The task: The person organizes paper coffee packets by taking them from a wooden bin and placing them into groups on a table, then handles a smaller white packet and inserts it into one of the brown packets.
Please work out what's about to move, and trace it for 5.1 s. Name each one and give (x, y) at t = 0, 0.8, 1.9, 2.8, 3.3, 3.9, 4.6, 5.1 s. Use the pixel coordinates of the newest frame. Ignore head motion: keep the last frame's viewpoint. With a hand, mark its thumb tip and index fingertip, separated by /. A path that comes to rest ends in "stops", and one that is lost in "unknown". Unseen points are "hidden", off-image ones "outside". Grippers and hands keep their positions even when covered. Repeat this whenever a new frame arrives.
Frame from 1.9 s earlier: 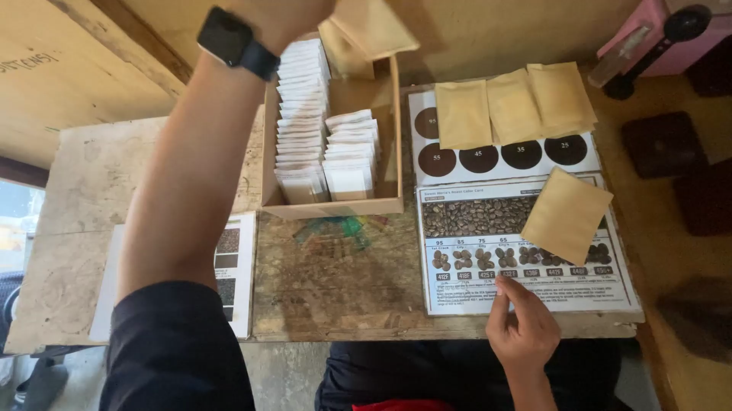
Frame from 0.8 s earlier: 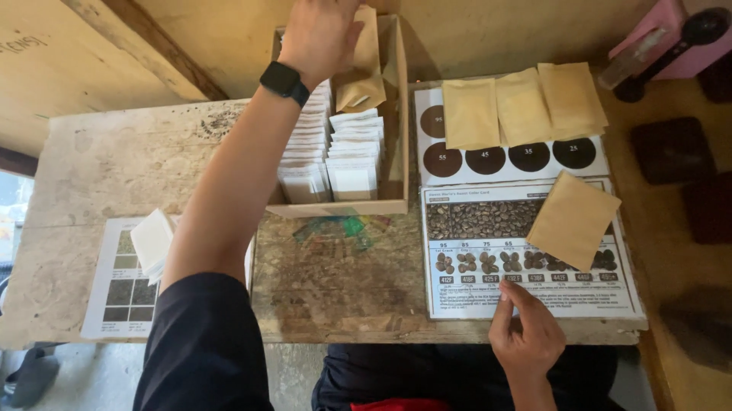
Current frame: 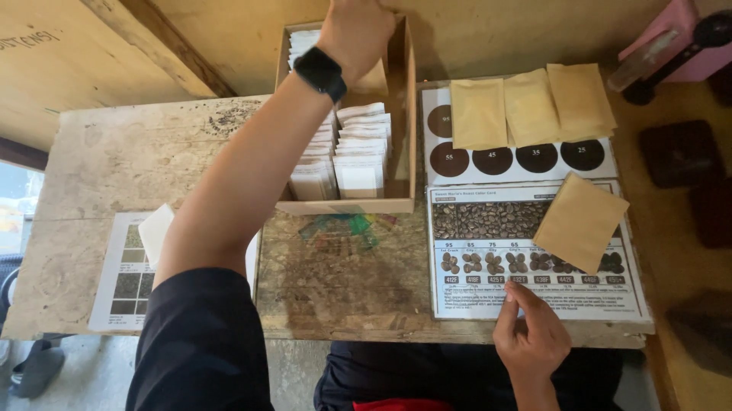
brown paper packet: (371, 71) (372, 50) (357, 25) (360, 44) (360, 44) (360, 44) hidden hidden
brown paper packet: (478, 112) (478, 112) (478, 112) (478, 112) (485, 101) (485, 78) (406, 63) (359, 55)
left hand: (365, 37)/(372, 42) (341, 27)/(383, 1) (361, 65)/(390, 56) (475, 161)/(503, 101) (461, 139)/(482, 120) (454, 54)/(465, 67) unknown

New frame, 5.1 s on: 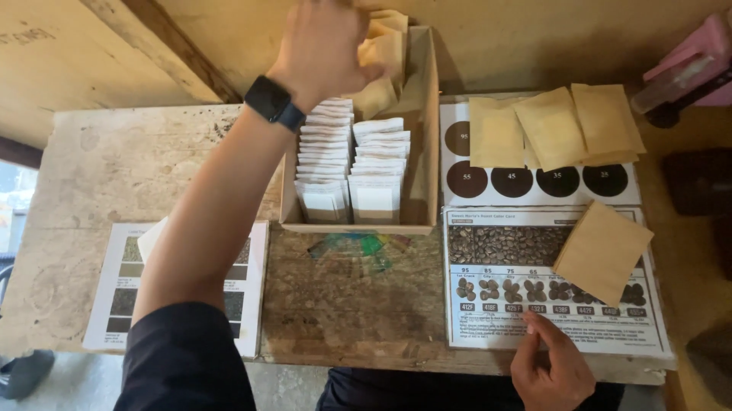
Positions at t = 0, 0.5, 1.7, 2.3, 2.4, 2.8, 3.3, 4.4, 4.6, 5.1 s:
brown paper packet: (496, 134) (496, 134) (496, 134) (493, 125) (498, 128) (458, 72) (376, 60) (390, 75) (372, 70) (372, 70)
left hand: (386, 71)/(350, 48) (350, 45)/(374, 49) (474, 107)/(458, 126) (472, 143)/(475, 151) (471, 128)/(472, 142) (418, 37)/(431, 39) (347, 15)/(346, 30) (369, 57)/(411, 12) (447, 65)/(458, 50) (576, 181)/(618, 96)

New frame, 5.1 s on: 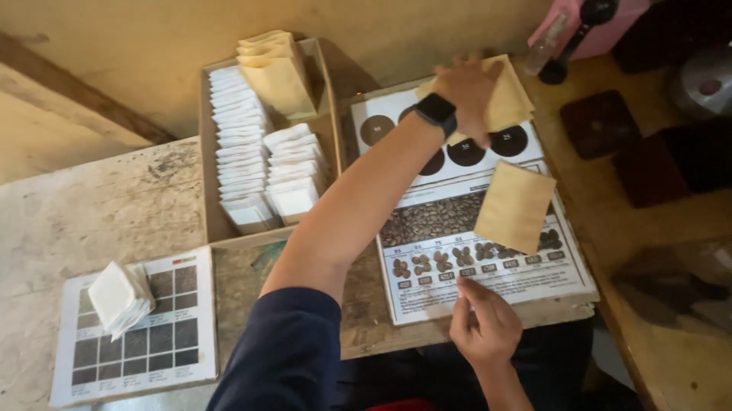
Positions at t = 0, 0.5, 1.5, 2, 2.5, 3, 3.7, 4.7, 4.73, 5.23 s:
brown paper packet: (457, 105) (457, 110) (434, 155) (438, 144) (397, 92) (278, 63) (286, 89) (277, 90) stops
left hand: (484, 148)/(499, 65) (449, 151)/(479, 61) (420, 207)/(460, 130) (424, 164)/(442, 151) (351, 78)/(389, 59) (222, 55)/(252, 33) (270, 87)/(292, 64) (321, 81)/(314, 57) (333, 72)/(320, 57) (506, 134)/(506, 92)

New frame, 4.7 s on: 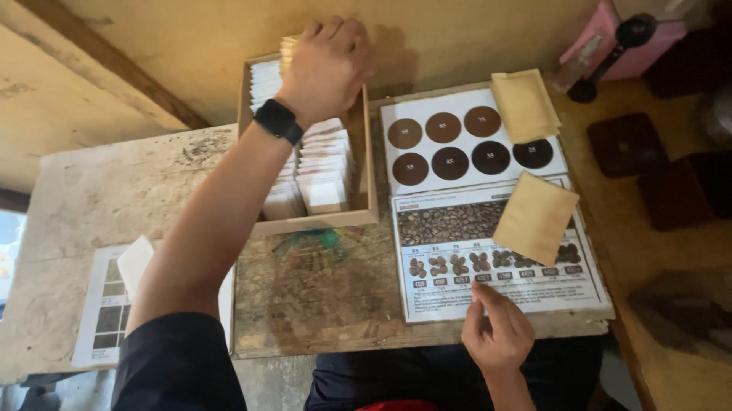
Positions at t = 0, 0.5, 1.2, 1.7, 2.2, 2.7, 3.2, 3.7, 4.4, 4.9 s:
brown paper packet: (525, 105) (524, 101) (520, 103) (449, 91) (325, 64) (324, 96) (306, 100) (324, 95) (319, 90) (309, 95)
left hand: (369, 71)/(359, 56) (530, 145)/(534, 105) (512, 127)/(519, 132) (419, 59)/(426, 69) (272, 40)/(293, 40) (290, 67)/(302, 63) (304, 116)/(306, 99) (296, 78)/(324, 67) (315, 88)/(321, 64) (323, 131)/(323, 121)

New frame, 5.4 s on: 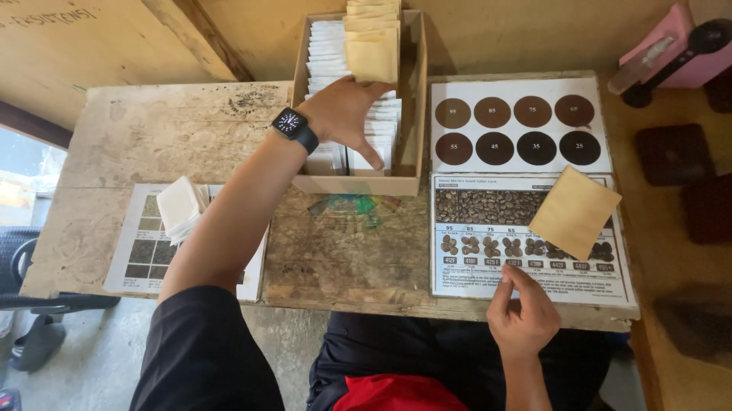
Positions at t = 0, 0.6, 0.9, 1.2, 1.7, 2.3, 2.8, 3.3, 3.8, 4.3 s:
small white filter packet: (367, 156) (367, 156) (367, 156) (367, 156) (367, 159) (365, 145) (500, 207) (499, 257) (506, 255) (506, 270)
left hand: (379, 173)/(393, 87) (376, 175)/(397, 94) (373, 174)/(403, 96) (374, 175)/(401, 95) (368, 155)/(363, 147) (365, 127)/(363, 124) (499, 209)/(496, 212) (518, 247)/(516, 245) (522, 251)/(518, 248) (516, 262)/(523, 258)
right hand: (509, 275)/(507, 268) (509, 273)/(508, 268) (509, 274)/(507, 267) (509, 273)/(507, 267) (510, 274)/(508, 267) (509, 275)/(507, 268) (517, 261)/(513, 252) (516, 256)/(518, 249) (508, 264)/(515, 261) (531, 262)/(528, 256)

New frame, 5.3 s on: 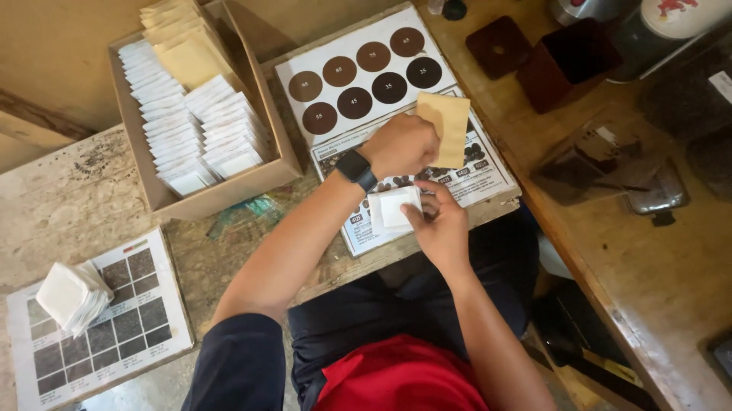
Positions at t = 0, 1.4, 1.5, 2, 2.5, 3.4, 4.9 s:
small white filter packet: (396, 210) (395, 212) (395, 213) (398, 213) (396, 214) (394, 212) (390, 232)
brown paper packet: (441, 130) (351, 151) (337, 175) (334, 177) (336, 177) (335, 165) (372, 175)
left hand: (430, 160)/(423, 161) (352, 176)/(350, 183) (351, 204)/(347, 209) (358, 204)/(354, 204) (353, 209)/(350, 200) (352, 197)/(348, 204) (395, 218)/(389, 210)
right hand: (407, 208)/(418, 185) (405, 210)/(414, 186) (406, 210)/(415, 186) (404, 211)/(415, 189) (403, 211)/(414, 189) (403, 209)/(414, 185) (404, 212)/(397, 217)

